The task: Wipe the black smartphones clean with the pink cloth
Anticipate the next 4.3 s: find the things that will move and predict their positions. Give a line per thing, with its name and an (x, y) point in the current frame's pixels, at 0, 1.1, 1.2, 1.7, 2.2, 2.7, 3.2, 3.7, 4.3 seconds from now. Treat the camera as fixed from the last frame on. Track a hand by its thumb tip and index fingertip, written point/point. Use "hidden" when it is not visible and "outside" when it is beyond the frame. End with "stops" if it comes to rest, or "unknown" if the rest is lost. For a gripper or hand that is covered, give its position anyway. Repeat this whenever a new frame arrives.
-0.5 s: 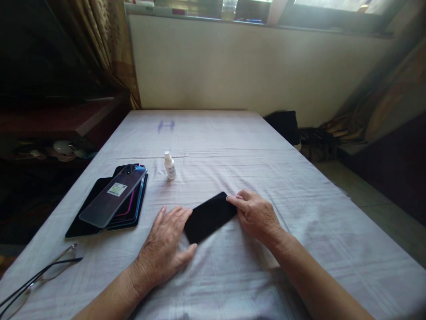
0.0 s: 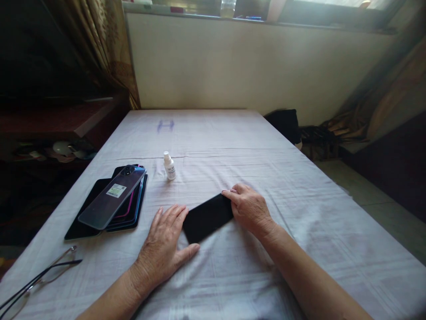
black smartphone: (208, 218) (209, 217) (209, 217) (209, 218) (206, 209) (204, 201) (198, 201) stops
small pink cloth: (231, 191) (236, 193) (238, 196) (246, 205) (240, 198) (232, 187) (215, 190) (197, 199) (215, 190)
left hand: (194, 242)/(190, 211) (194, 241)/(190, 211) (194, 241)/(190, 211) (194, 239)/(191, 213) (192, 227)/(190, 218) (187, 214)/(186, 209) (181, 213)/(181, 205) (180, 213)/(181, 207) (180, 213)/(180, 211)
right hand: (230, 198)/(220, 195) (235, 200)/(224, 197) (237, 200)/(226, 198) (248, 212)/(233, 207) (244, 206)/(229, 197) (236, 194)/(224, 185) (217, 198)/(205, 189) (198, 208)/(188, 198) (216, 199)/(204, 188)

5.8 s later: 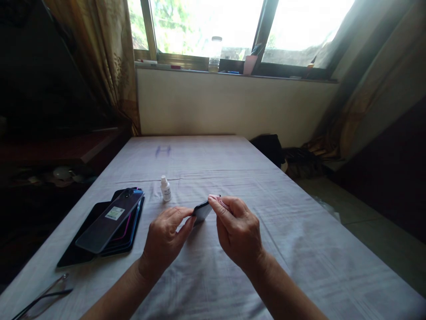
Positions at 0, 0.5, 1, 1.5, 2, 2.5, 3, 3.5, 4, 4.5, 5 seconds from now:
black smartphone: (203, 212) (201, 214) (200, 215) (213, 219) (193, 223) (195, 225) (196, 219) (222, 210) (202, 228) (196, 234) (200, 237)
small pink cloth: (216, 199) (212, 201) (213, 205) (222, 210) (222, 210) (208, 218) (207, 212) (233, 199) (242, 208) (225, 221) (221, 220)
left hand: (193, 216)/(196, 214) (194, 216)/(197, 214) (195, 216)/(197, 214) (208, 219)/(208, 220) (176, 230)/(176, 227) (177, 233)/(180, 231) (199, 218)/(203, 218) (225, 205)/(221, 207) (187, 211)/(189, 206) (180, 220)/(180, 215) (197, 248)/(195, 220)
right hand: (220, 210)/(206, 197) (220, 215)/(206, 202) (220, 218)/(208, 203) (228, 221)/(218, 208) (227, 221)/(216, 208) (212, 229)/(200, 216) (214, 228)/(201, 210) (240, 212)/(231, 196) (246, 216)/(237, 206) (227, 221)/(220, 221) (229, 225)/(219, 222)

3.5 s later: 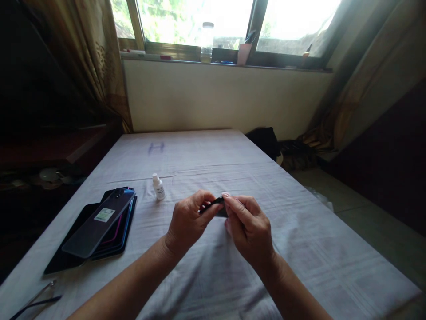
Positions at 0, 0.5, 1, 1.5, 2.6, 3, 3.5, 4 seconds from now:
black smartphone: (216, 207) (197, 225) (191, 231) (195, 234) stops
small pink cloth: (226, 196) (236, 204) (220, 217) (217, 217) (219, 222) (219, 216) (219, 214) (216, 218)
left hand: (219, 202)/(215, 204) (181, 210)/(183, 204) (174, 219)/(175, 213) (192, 245)/(190, 217) stops
right hand: (234, 209)/(224, 193) (241, 211)/(232, 203) (223, 217)/(216, 217) (224, 221)/(214, 219) (224, 227)/(214, 228) (223, 221)/(212, 220) (222, 217)/(213, 216) (221, 217)/(212, 220)

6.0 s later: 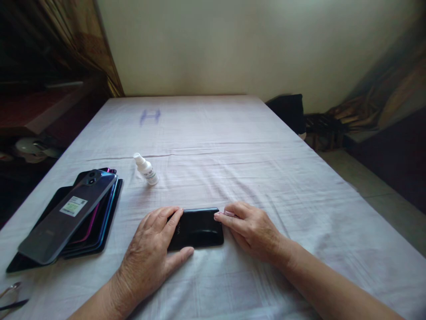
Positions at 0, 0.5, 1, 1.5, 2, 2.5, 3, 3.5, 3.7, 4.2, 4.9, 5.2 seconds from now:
black smartphone: (193, 228) (193, 229) (193, 228) (193, 229) (191, 227) (195, 244) (193, 246) stops
small pink cloth: (226, 214) (226, 216) (226, 218) (227, 219) (232, 211) (223, 206) (213, 211) (212, 204) (207, 207) (204, 214) (211, 206) (204, 214)
left hand: (187, 242)/(183, 210) (187, 241)/(184, 210) (187, 242)/(184, 210) (187, 241)/(184, 211) (187, 240)/(179, 211) (174, 281)/(181, 241) (170, 278)/(182, 249) stops
right hand: (230, 222)/(215, 219) (230, 226)/(214, 223) (231, 227)/(216, 226) (231, 229)/(217, 227) (235, 219)/(220, 215) (227, 210)/(215, 206) (215, 215)/(203, 211) (212, 212)/(201, 207) (209, 213)/(199, 208) (202, 220)/(193, 215) (217, 214)/(206, 208) (209, 222)/(199, 215)

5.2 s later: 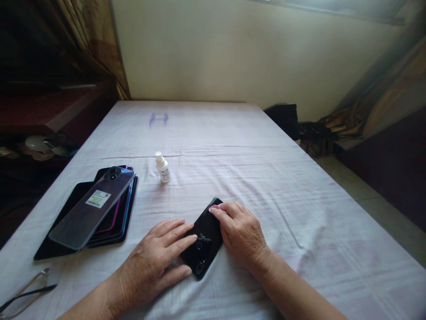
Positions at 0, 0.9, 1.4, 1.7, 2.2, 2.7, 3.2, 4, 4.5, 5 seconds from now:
black smartphone: (206, 236) (206, 237) (206, 235) (205, 237) (206, 237) (203, 229) (203, 224) stops
small pink cloth: (215, 208) (219, 205) (220, 205) (220, 205) (224, 209) (222, 211) (225, 207) (221, 211) (225, 207) (222, 211)
left hand: (186, 264)/(197, 239) (198, 261)/(203, 229) (198, 235)/(193, 212) (176, 226)/(172, 230) (198, 286)/(195, 226) (187, 255)/(193, 219) (188, 248)/(188, 214) (184, 246)/(188, 213) (186, 246)/(190, 215) (186, 246)/(191, 215)
right hand: (220, 215)/(210, 209) (227, 213)/(214, 207) (227, 213)/(215, 207) (227, 213)/(215, 207) (226, 216)/(215, 212) (225, 218)/(213, 212) (228, 214)/(217, 208) (225, 218)/(213, 212) (230, 215)/(218, 208) (227, 217)/(215, 211)

